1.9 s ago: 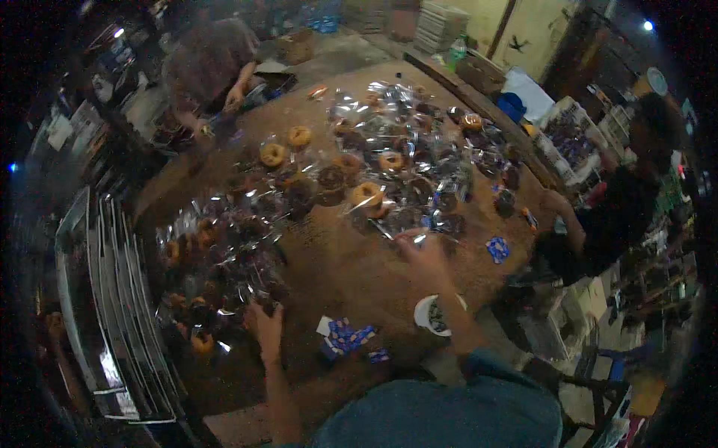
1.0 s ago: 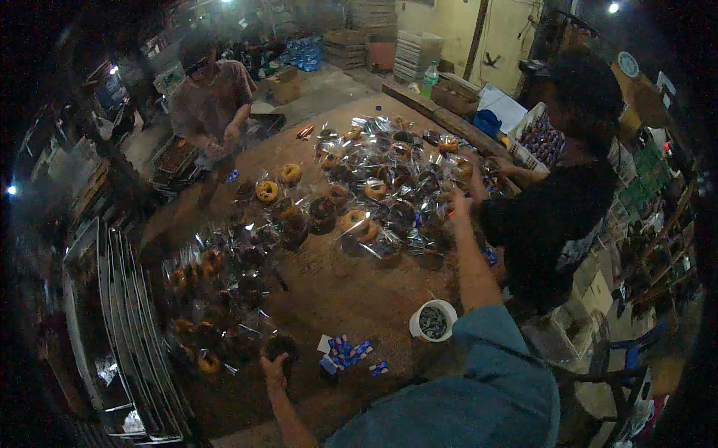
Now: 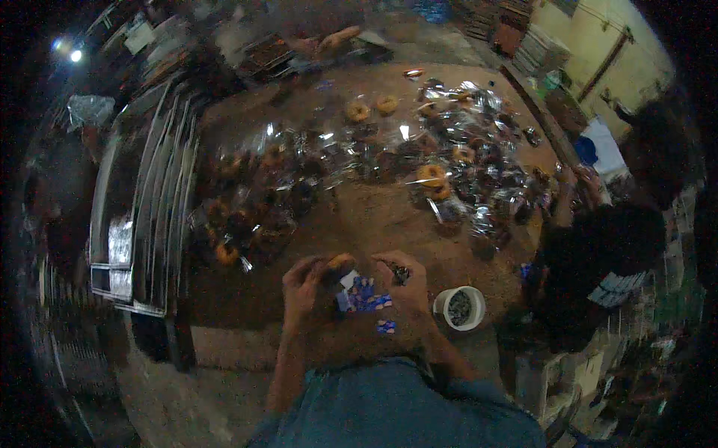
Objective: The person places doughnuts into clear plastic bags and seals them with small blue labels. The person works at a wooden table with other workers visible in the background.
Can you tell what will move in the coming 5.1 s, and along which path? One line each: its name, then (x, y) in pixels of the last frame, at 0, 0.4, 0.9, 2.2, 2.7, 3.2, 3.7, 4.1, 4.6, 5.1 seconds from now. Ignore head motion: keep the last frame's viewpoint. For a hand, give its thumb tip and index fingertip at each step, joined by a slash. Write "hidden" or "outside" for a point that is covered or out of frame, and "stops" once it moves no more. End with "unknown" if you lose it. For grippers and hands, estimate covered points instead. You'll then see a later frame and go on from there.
bagged chocolate doughnut: (334, 270) (356, 309) (356, 306) (336, 321) (339, 318) (348, 319) (356, 318) (370, 320) (367, 338) (397, 326)
small red and metal stapler: (401, 272) (381, 293) (382, 294) (400, 283) (392, 293) (393, 300) hidden hidden hidden (422, 306)
small blue label: hidden hidden hidden hidden hidden hidden hidden (370, 299) (362, 324) (390, 301)
left hand: (319, 266)/(323, 260) (345, 287)/(345, 276) (358, 295)/(354, 289) (326, 306)/(325, 302) (330, 304)/(330, 299) (337, 308)/(336, 302) (349, 307)/(346, 296) (366, 312)/(363, 295) (364, 328)/(363, 321) (393, 314)/(388, 307)
right hand: (382, 263)/(381, 250) (359, 299)/(362, 288) (360, 296)/(361, 284) (391, 285)/(392, 278) (389, 294)/(383, 287) (394, 305)/(386, 294) (395, 317)/(394, 309) (376, 299)/(377, 298) (370, 325)/(372, 318) (410, 301)/(410, 295)

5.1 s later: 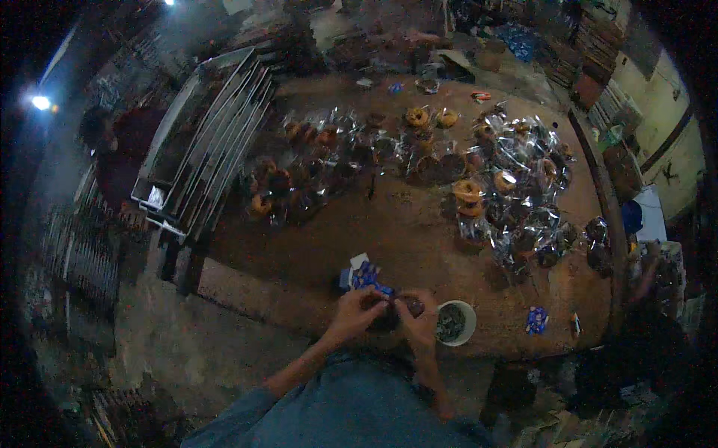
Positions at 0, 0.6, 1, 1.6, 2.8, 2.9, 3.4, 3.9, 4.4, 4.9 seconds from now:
bagged chocolate doughnut: (383, 317) (365, 304) (323, 301) hidden hidden hidden hidden hidden hidden hidden
bagged chocolate doughnut: hidden hidden hidden hidden (369, 299) (373, 310) (328, 302) (311, 302) (323, 299) (321, 301)
small red and metal stapler: (413, 307) (409, 280) (358, 276) (480, 316) (406, 302) (412, 307) (348, 305) (340, 294) (354, 297) (347, 294)
left hand: (383, 304)/(382, 297) (361, 295)/(363, 283) (322, 278)/(327, 277) (352, 260)/(358, 256) (372, 275)/(374, 260) (374, 284)/(379, 272) (335, 297)/(340, 281) (310, 287)/(312, 279) (319, 284)/(321, 272) (322, 287)/(325, 280)
right hand: (403, 298)/(406, 292) (403, 258)/(391, 270) (346, 262)/(349, 264) (500, 298)/(496, 294) (390, 298)/(395, 292) (392, 297)/(396, 294) (330, 301)/(340, 290) (322, 288)/(337, 270) (338, 287)/(342, 284) (334, 287)/(338, 286)

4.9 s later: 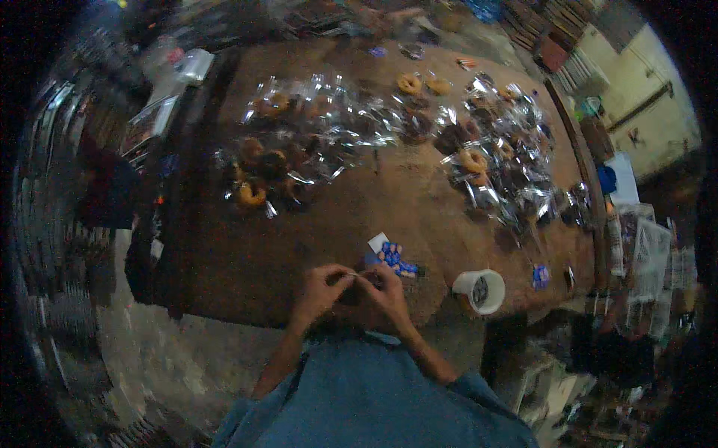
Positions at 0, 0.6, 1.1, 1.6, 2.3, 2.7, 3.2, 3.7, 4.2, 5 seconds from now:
bagged chocolate doughnut: (351, 295) (350, 286) (338, 293) (319, 300) (356, 298) (356, 294) (353, 296) (355, 292) (369, 305) (412, 263)
small red and metal stapler: (377, 282) (401, 247) (408, 241) (412, 276) (398, 260) (377, 279) (377, 278) (391, 286) (416, 282) (441, 277)
small blue label: hidden hidden hidden (398, 256) (379, 264) (366, 273) (349, 275) (363, 266) (369, 267) (379, 268)
left hand: (351, 280)/(351, 272) (346, 273)/(345, 265) (332, 280)/(332, 271) (312, 290)/(315, 283) (354, 284)/(354, 271) (348, 279)/(351, 267) (346, 278)/(349, 270) (355, 278)/(355, 270) (369, 298)/(368, 281) (382, 232)/(390, 235)
right hand: (362, 277)/(364, 275) (394, 251)/(400, 242) (398, 246)/(408, 231) (406, 254)/(408, 251) (389, 253)/(392, 248) (364, 276)/(370, 267) (362, 277)/(366, 270) (376, 275)/(380, 268) (406, 263)/(391, 272) (441, 262)/(438, 257)

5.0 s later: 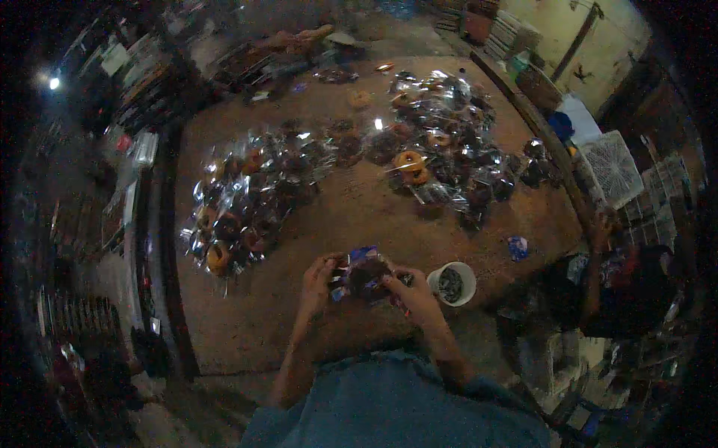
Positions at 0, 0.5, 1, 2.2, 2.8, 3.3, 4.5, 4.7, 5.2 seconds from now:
bagged golden doughnut with chocolate topping: (408, 161) (408, 161) (384, 214) (336, 328) (349, 308) (378, 303) (337, 323) stops
small red and metal stapler: (403, 283) (455, 275) (443, 274) (362, 305) (370, 295) (383, 279) (380, 281) (375, 283) (364, 289)
left hand: (331, 260)/(340, 260) (380, 187)/(389, 185) (398, 219)/(391, 199) (316, 306)/(320, 300) (340, 299)/(333, 289) (361, 301)/(358, 288) (329, 307)/(327, 300) (331, 301)/(329, 294) (333, 309)/(332, 300)
right hand: (395, 270)/(395, 266) (442, 265)/(435, 266) (422, 271)/(432, 248) (337, 318)/(340, 300) (352, 296)/(352, 289) (367, 279)/(368, 277) (365, 284)/(366, 277) (356, 287)/(358, 274) (359, 292)/(361, 277)

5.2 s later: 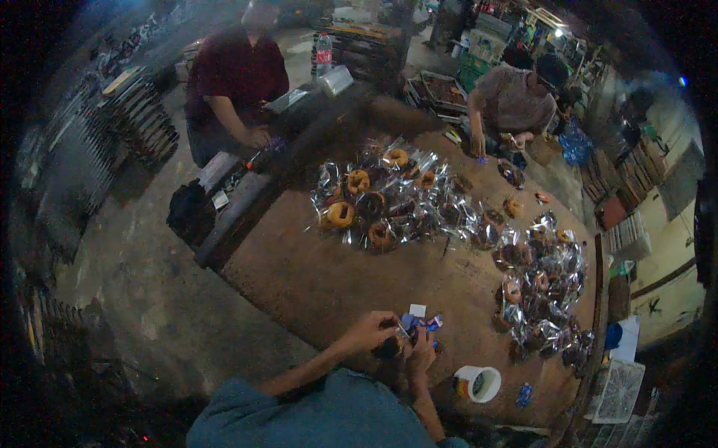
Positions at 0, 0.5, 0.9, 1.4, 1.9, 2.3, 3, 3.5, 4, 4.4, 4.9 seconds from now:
bagged golden doughnut with chocolate topping: (387, 345) (354, 344) (338, 335) (346, 339) (379, 360) (381, 366) (378, 353) (408, 329) (441, 355) (455, 357) (436, 348)
small red and metal stapler: (414, 337) (437, 341) hidden hidden hidden hidden hidden (447, 333) (453, 340) (458, 346) (464, 354)
small blue label: hidden hidden hidden hidden hidden hidden (444, 324) (432, 319) (454, 338) (464, 349) (444, 331)
left hand: (397, 332)/(398, 326) (358, 327)/(361, 327) (343, 317)/(344, 317) (349, 322)/(351, 319) (383, 342)/(384, 339) (390, 348)/(390, 345) (381, 334)/(383, 333) (421, 315)/(429, 311) (440, 340)/(444, 336) (456, 344)/(460, 335) (436, 335)/(443, 325)
right hand: (409, 336)/(420, 327) (430, 336)/(439, 332) (432, 331)/(442, 337) (430, 320)/(443, 323) (418, 323)/(430, 313) (433, 320)/(444, 316) (443, 324)/(449, 322) (439, 328)/(447, 316) (460, 343)/(459, 328) (473, 351)/(468, 341) (448, 343)/(455, 333)

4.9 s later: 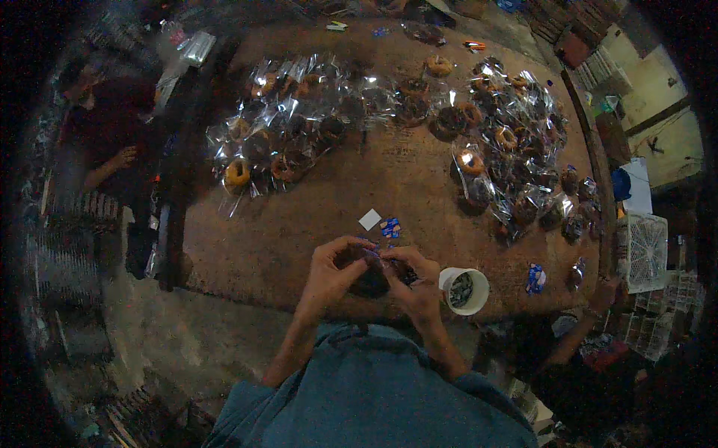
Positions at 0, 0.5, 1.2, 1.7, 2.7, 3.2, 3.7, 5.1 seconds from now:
bagged golden doughnut with chocolate topping: (369, 279) (353, 267) (418, 276) (422, 278) hidden hidden hidden hidden
bagged chocolate doughnut: hidden hidden hidden (465, 117) (419, 142) (418, 264) (358, 282) (386, 277)
small red and metal stapler: (408, 276) (385, 265) (460, 261) (513, 261) (503, 285) (457, 261) (381, 279) (391, 261)
small blue label: (372, 254) (356, 249) (388, 243) (412, 239) hidden hidden hidden hidden
left hand: (365, 263)/(370, 247) (350, 255)/(351, 247) (408, 269)/(408, 258) (420, 251)/(423, 242) (422, 159)/(411, 133) (412, 242)/(411, 229) (356, 256)/(368, 256) (362, 267)/(366, 254)
right hand: (382, 268)/(385, 254) (365, 258)/(368, 250) (449, 246)/(438, 243) (501, 241)/(494, 224) (495, 272)/(491, 268) (446, 251)/(441, 244) (371, 270)/(380, 253) (370, 257)/(375, 255)

